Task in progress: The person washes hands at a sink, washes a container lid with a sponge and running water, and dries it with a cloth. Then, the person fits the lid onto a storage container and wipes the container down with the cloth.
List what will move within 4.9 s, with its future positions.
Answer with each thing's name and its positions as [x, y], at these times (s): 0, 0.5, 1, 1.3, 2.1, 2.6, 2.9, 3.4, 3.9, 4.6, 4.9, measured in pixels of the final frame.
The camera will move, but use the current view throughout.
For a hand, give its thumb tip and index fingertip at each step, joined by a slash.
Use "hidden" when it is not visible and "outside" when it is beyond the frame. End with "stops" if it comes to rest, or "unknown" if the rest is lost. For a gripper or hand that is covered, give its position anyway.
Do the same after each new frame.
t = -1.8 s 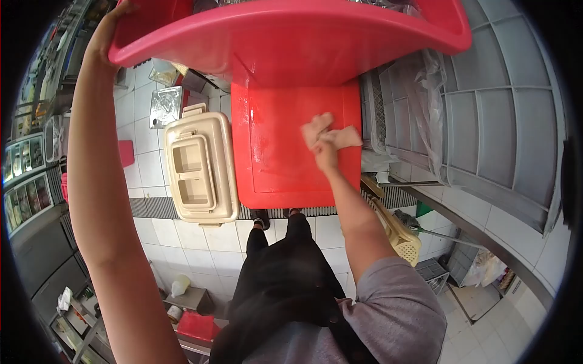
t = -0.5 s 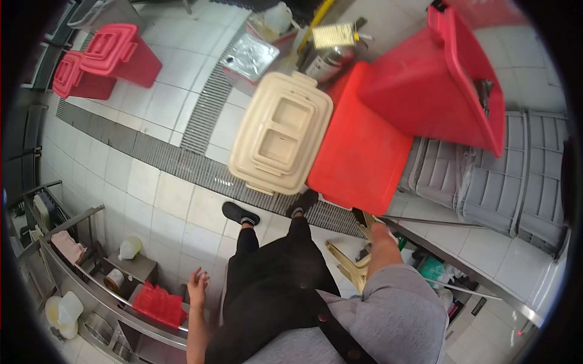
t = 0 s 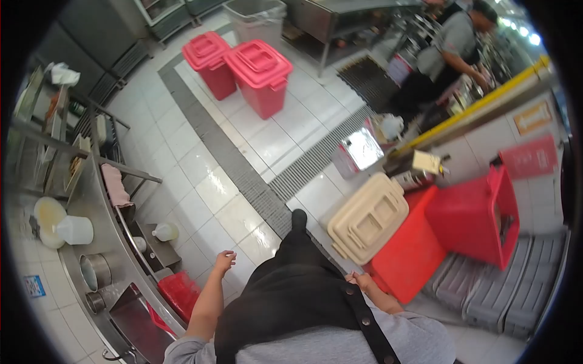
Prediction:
peach cloth: [352, 278] [330, 163] [260, 105] [259, 110] [305, 259] [325, 259] [315, 248] [279, 203] [351, 247] [307, 228] [263, 269]
large pink lidded bin: [260, 73] [260, 73] [260, 73] [260, 73] [261, 144] [257, 142] [258, 142] [258, 139] [68, 253] stops
beige container lid: [368, 218] [368, 218] [368, 218] [368, 218] [368, 218] [368, 221] [366, 218] [354, 201] [352, 198] [333, 184] [317, 219]
beige storage container: [339, 238] [339, 238] [339, 238] [339, 238] [339, 238] [345, 230] [345, 227] [337, 205] [340, 198] [362, 203] [362, 203]
left hand: [235, 255]/[233, 253] [202, 232]/[202, 234] [195, 217]/[196, 219] [179, 188]/[179, 191] [274, 136]/[269, 148] [277, 141]/[272, 154] [277, 141]/[270, 155] [274, 138]/[266, 151] [254, 135]/[247, 143] [333, 164]/[333, 178] [311, 168]/[306, 186]
right hand: [352, 274]/[354, 279] [322, 147]/[323, 145] [265, 89]/[259, 87] [262, 95]/[263, 93] [322, 251]/[319, 252] [346, 257]/[342, 252] [338, 250]/[333, 246] [301, 201]/[310, 204] [363, 240]/[367, 243] [337, 229]/[343, 228] [282, 273]/[295, 270]

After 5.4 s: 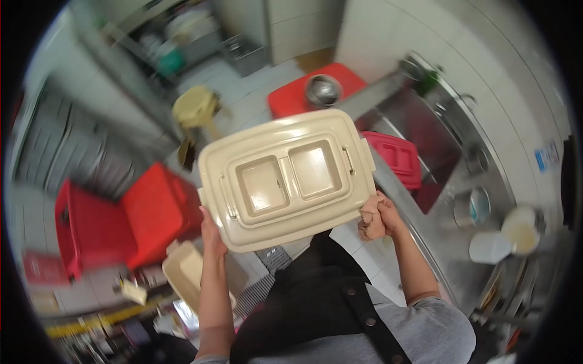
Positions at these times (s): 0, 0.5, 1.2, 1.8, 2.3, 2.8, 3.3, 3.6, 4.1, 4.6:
peach cloth: [370, 221] [431, 221] [442, 240] stops
beige container lid: [287, 179] [423, 128] [400, 151] [412, 144] [400, 152] [422, 135] [440, 142] [438, 148] [438, 150] [432, 128]
soapy blue-green sponge: hidden [471, 210] [471, 210] [471, 210] [473, 206] [481, 194] [464, 114] [444, 125] [459, 120] [456, 124]
left hand: [206, 206]/[223, 202] [392, 97]/[388, 108] [376, 125]/[371, 136] [397, 130]/[394, 133] [379, 126]/[374, 137] [414, 114]/[410, 123] [443, 116]/[438, 126] [432, 120]/[427, 128] [434, 123]/[426, 126] [428, 101]/[419, 108]
right hand: [373, 202]/[368, 196] [450, 204]/[447, 203] [459, 225]/[463, 224] [458, 207]/[465, 219] [466, 214]/[470, 218] [476, 204]/[476, 204] [452, 114]/[455, 110] [433, 127]/[442, 119] [452, 121]/[458, 119] [454, 128]/[458, 130]

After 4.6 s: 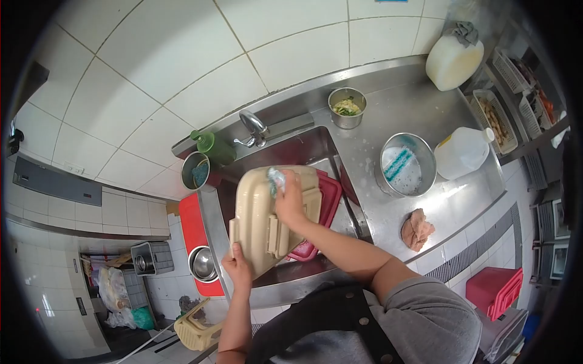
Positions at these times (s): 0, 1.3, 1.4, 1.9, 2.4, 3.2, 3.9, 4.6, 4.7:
beige container lid: [273, 218] [286, 184] [291, 192] [307, 207] [289, 220] [272, 225] [300, 229] [295, 246] [297, 244]
soapy blue-green sponge: [277, 180] [254, 217] [262, 215] [271, 198] [260, 197] [279, 159] [267, 231] [309, 170] [296, 180]
left hand: [232, 245]/[240, 260] [267, 206]/[265, 200] [277, 211]/[275, 206] [265, 224]/[273, 228] [267, 232]/[266, 228] [267, 243]/[251, 229] [281, 240]/[273, 226] [275, 283]/[264, 269] [274, 280]/[263, 267]
right hand: [283, 179]/[288, 168] [253, 221]/[258, 202] [260, 227]/[260, 206] [280, 200]/[274, 178] [268, 202]/[260, 174] [269, 146]/[271, 154] [277, 241]/[268, 233] [308, 161]/[307, 161] [288, 182]/[299, 184]

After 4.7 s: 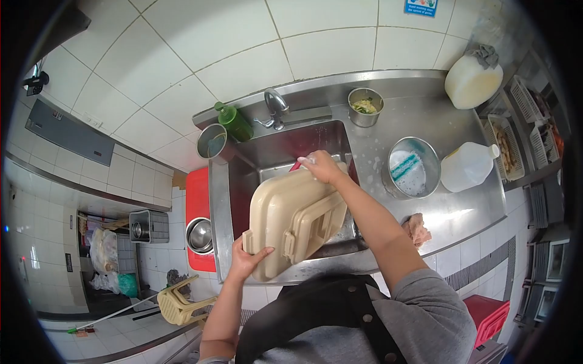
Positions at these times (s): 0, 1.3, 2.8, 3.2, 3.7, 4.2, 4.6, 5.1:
beige container lid: [298, 218] [280, 179] [264, 157] [255, 139] [246, 139] [254, 134] [250, 138] [242, 131]
soapy blue-green sponge: [307, 161] [280, 126] [289, 138] [275, 160] [285, 172] [315, 148] [299, 172] [294, 183]
left hand: [269, 250]/[261, 236] [265, 175]/[260, 177] [205, 173]/[220, 161] [193, 166]/[206, 152] [191, 168]/[205, 158] [179, 177]/[189, 156] [176, 173]/[183, 157] [170, 183]/[176, 163]
right hand: [300, 161]/[309, 166] [274, 129]/[277, 120] [291, 150]/[285, 143] [279, 167]/[273, 158] [293, 184]/[285, 176] [314, 166]/[308, 150] [303, 182]/[298, 178] [301, 192]/[294, 187]

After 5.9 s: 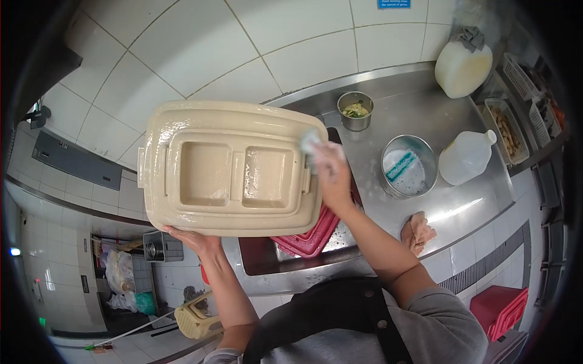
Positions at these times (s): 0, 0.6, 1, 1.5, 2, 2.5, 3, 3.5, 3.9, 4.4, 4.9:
beige container lid: [234, 170] [240, 178] [244, 176] [232, 190] [266, 202] [258, 231] [247, 226] [246, 222] [243, 224] [253, 234] [252, 216]
soapy blue-green sponge: [312, 147] [295, 120] [261, 214] [312, 123] [259, 230] [284, 210] [251, 215] [241, 206] [252, 256] [294, 162] [214, 246]
left hand: [163, 227]/[173, 204] [171, 241]/[178, 213] [179, 229]/[190, 204] [163, 203]/[172, 187] [222, 198]/[226, 194] [224, 230]/[228, 226] [209, 233]/[213, 229] [215, 236]/[220, 231] [233, 235]/[239, 230] [221, 230]/[227, 225] [208, 241]/[214, 236]
right hand: [318, 163]/[313, 143] [294, 128]/[290, 115] [264, 221]/[253, 213] [285, 133]/[275, 139] [253, 254]/[240, 241] [274, 221]/[275, 214] [259, 228]/[241, 220] [243, 224]/[226, 210] [263, 258]/[244, 256] [291, 171]/[290, 164] [210, 241]/[200, 238]

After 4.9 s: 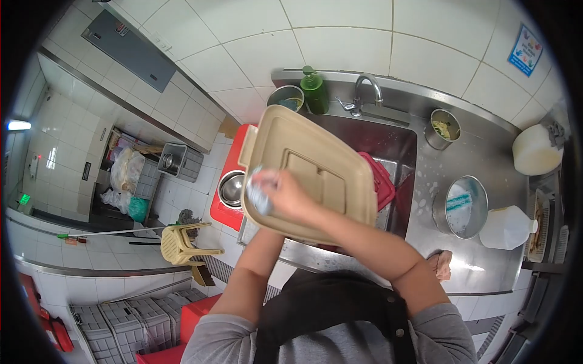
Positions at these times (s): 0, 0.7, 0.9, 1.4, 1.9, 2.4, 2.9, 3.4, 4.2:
beige container lid: [310, 177] [281, 186] [293, 193] [315, 188] [330, 177] [337, 179] [356, 186] [364, 180] [394, 173]
soapy blue-green sponge: [260, 191] [340, 163] [334, 149] [448, 192] [459, 207] stops
left hand: [251, 183]/[259, 179] [280, 186]/[287, 183] [287, 187]/[295, 185] [325, 185]/[332, 184] [317, 196]/[321, 197] [333, 193]/[334, 194] [349, 196]/[351, 198] [344, 196]/[345, 197] [371, 124]/[370, 128]
right hand: [267, 187]/[256, 178] [349, 176]/[351, 165] [346, 153]/[344, 148] [452, 193]/[462, 186] [367, 121]/[364, 114] [336, 117]/[335, 108] [378, 129]/[371, 132] [405, 164]/[405, 165] [437, 173]/[433, 175]

